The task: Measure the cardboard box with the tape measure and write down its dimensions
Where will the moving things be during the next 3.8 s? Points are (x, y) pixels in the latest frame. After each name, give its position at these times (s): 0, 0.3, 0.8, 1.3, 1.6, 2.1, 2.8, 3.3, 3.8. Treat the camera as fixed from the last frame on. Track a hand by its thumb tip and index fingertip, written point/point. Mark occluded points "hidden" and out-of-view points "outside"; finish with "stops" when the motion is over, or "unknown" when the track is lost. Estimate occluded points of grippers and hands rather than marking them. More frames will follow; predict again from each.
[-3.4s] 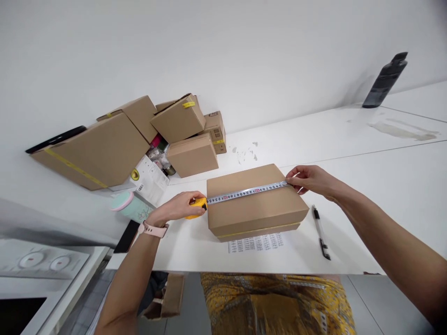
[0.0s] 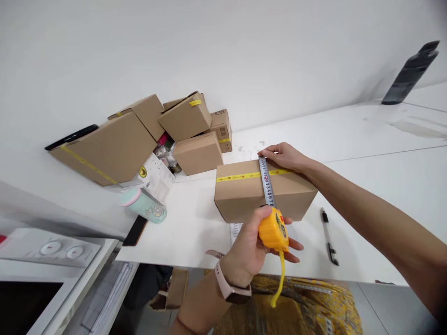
cardboard box with yellow tape stripe: (261, 190) (261, 190) (261, 190) (261, 190) (261, 190) (261, 190) (258, 179) stops
yellow tape measure: (274, 230) (283, 235) (289, 235) (289, 238) (285, 261) (240, 239) (213, 181) (236, 164) (232, 166)
black and clear pen: (328, 237) (328, 237) (328, 237) (328, 237) (328, 237) (328, 237) (328, 237) (327, 235) (353, 236)
left hand: (270, 205)/(285, 218) (279, 211)/(286, 218) (283, 211)/(291, 220) (289, 218)/(290, 224) (310, 296)/(283, 231) (253, 244)/(230, 218) (221, 172)/(214, 166) (240, 169)/(233, 150) (250, 191)/(251, 178)
right hand: (259, 154)/(259, 159) (259, 158)/(258, 162) (260, 159)/(258, 162) (262, 155)/(261, 157) (309, 176)/(306, 171) unknown

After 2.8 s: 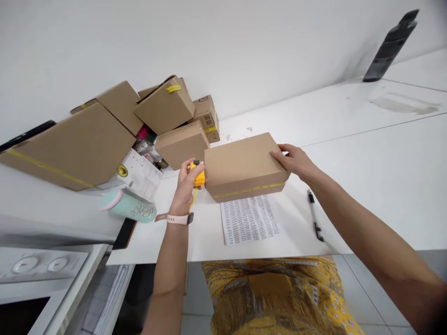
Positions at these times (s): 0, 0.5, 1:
yellow tape measure: (198, 174) (222, 154) (217, 156)
black and clear pen: (315, 216) (314, 216) (338, 216)
left hand: (205, 164)/(198, 158) (227, 159)/(218, 139) (237, 180)/(238, 167)
right hand: (270, 152)/(271, 150) (305, 193)/(313, 194) (323, 202)/(314, 198)

